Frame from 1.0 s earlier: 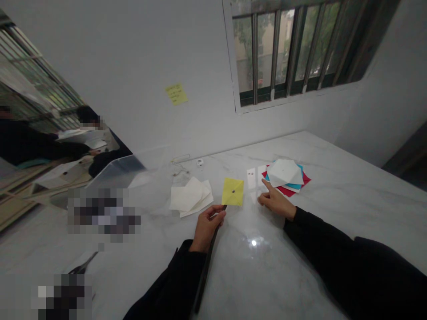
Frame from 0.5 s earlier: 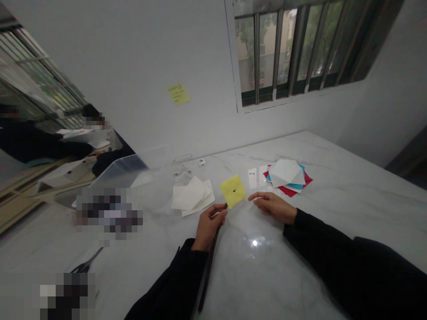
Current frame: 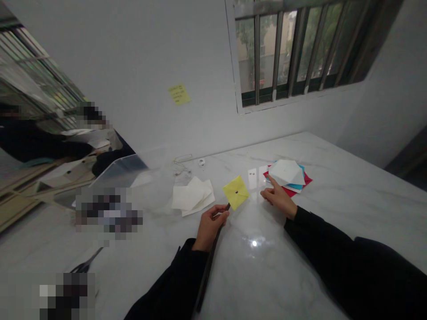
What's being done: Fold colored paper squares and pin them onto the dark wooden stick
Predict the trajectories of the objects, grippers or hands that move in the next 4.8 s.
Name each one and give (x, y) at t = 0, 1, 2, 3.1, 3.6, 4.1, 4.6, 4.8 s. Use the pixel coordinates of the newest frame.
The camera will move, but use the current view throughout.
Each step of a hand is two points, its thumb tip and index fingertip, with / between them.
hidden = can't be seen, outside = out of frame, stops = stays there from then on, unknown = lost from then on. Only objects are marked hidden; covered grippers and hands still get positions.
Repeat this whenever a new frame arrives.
yellow paper square: (236, 193) (235, 192) (234, 191) (219, 186) (228, 207) (226, 211) (233, 214) (234, 215)
dark wooden stick: (210, 259) (210, 258) (209, 258) (238, 258) (247, 272) (246, 273) (233, 276) (228, 276)
small metal pin: (237, 192) (236, 191) (235, 190) (219, 186) (227, 206) (226, 210) (233, 213) (233, 214)
left hand: (230, 212)/(228, 208) (230, 212)/(228, 208) (229, 211)/(228, 207) (228, 213)/(228, 207) (228, 212)/(231, 210) (225, 211)/(231, 206) (232, 214)/(239, 211) (232, 214)/(239, 212)
right hand: (260, 194)/(258, 181) (259, 195)/(255, 187) (263, 190)/(266, 174) (240, 228)/(237, 235) (240, 255)/(238, 267) (240, 261)/(238, 264) (242, 215)/(240, 218) (242, 215)/(240, 218)

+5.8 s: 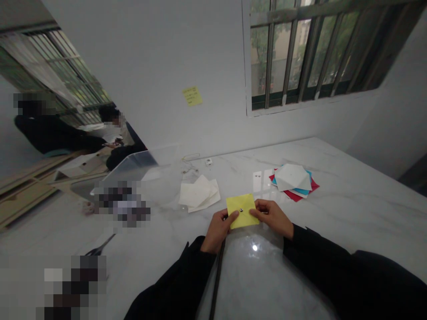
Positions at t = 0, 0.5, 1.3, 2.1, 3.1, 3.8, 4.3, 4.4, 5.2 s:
yellow paper square: (242, 211) (242, 213) (242, 216) (240, 212) (221, 203) (234, 211) (237, 213) (236, 213) (243, 216)
dark wooden stick: (219, 269) (219, 272) (218, 273) (220, 273) (211, 263) (206, 265) hidden hidden hidden
small metal pin: (242, 210) (241, 213) (243, 215) (251, 208) hidden hidden hidden hidden hidden
left hand: (240, 212)/(242, 211) (243, 214)/(244, 213) (245, 216)/(246, 215) (237, 209)/(239, 213) (216, 199)/(219, 207) (232, 208)/(235, 210) (235, 209)/(238, 216) (235, 209)/(237, 218) (237, 212)/(238, 211)
right hand: (250, 211)/(250, 213) (251, 209)/(252, 198) (246, 217)/(244, 214) (254, 210)/(254, 211) (251, 198)/(248, 201) (240, 219)/(244, 190) (243, 220)/(242, 190) (244, 219)/(241, 191) (253, 206)/(244, 196)

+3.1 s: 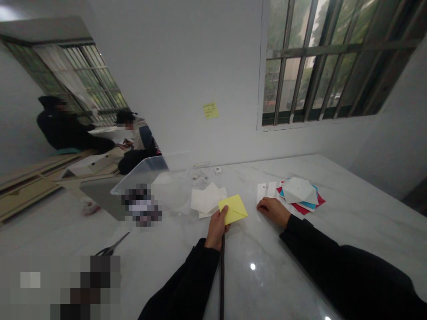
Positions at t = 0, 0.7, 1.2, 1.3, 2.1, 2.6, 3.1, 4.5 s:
yellow paper square: (233, 210) (246, 218) (250, 219) (250, 219) (256, 222) (258, 218) (253, 212) (261, 208)
left hand: (229, 205)/(230, 214) (245, 215)/(246, 218) (248, 215)/(249, 223) (248, 215)/(249, 225) (250, 218)/(249, 218) (262, 232)/(241, 208) unknown
right hand: (260, 207)/(258, 210) (251, 226)/(255, 199) (254, 228)/(255, 198) (255, 226)/(254, 199) (264, 214)/(256, 204) (265, 208)/(269, 210) (266, 207)/(269, 203) (269, 201)/(263, 203)

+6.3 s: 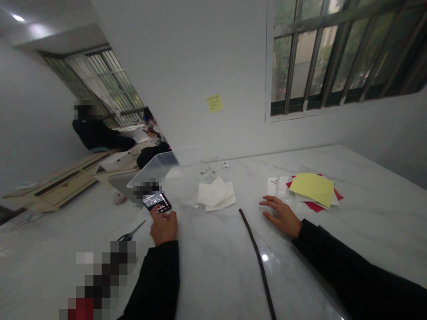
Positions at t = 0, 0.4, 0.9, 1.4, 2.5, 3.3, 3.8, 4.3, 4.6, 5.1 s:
left hand: (174, 211)/(161, 205) (171, 208)/(156, 206) (167, 206)/(150, 197) (188, 209)/(182, 195) (186, 205)/(181, 190) (172, 202)/(149, 195) unknown

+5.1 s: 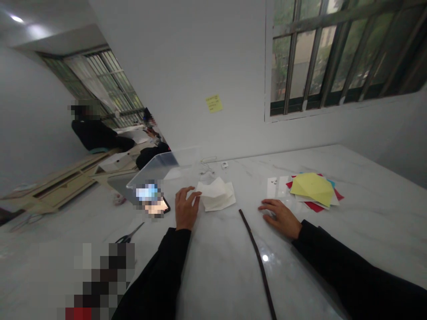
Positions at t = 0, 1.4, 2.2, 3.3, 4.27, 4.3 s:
white paper square: (213, 191) (253, 203) (253, 211) (260, 207) (256, 216) (256, 216)
left hand: (199, 196)/(202, 194) (242, 210)/(241, 205) (245, 212)/(238, 196) (222, 198)/(243, 198) (250, 214)/(247, 210) (251, 215)/(248, 212)
right hand: (266, 216)/(259, 210) (273, 207)/(271, 203) (271, 214)/(263, 213) (268, 209)/(266, 206) (267, 212)/(264, 220) (267, 214)/(264, 221)

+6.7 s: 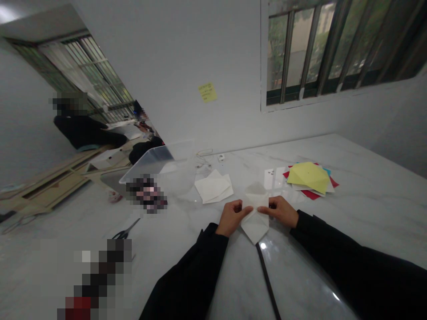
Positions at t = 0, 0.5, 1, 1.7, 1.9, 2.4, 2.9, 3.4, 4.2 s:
white paper square: (256, 214) (256, 216) (257, 218) (258, 217) (262, 205) (260, 201) (258, 204) stops
left hand: (253, 208)/(251, 209) (248, 201)/(248, 209) (246, 201)/(244, 204) (245, 201)/(244, 196) (256, 216)/(256, 198) (257, 211)/(256, 211) (257, 211)/(245, 190) (256, 210)/(248, 194) (255, 207)/(249, 195)
right hand: (258, 210)/(258, 212) (258, 212)/(257, 212) (258, 215)/(256, 215) (260, 211)/(257, 210) (263, 199)/(261, 202) (260, 204)/(259, 206) (258, 208)/(257, 208) (258, 211)/(256, 209) (257, 206)/(257, 208)

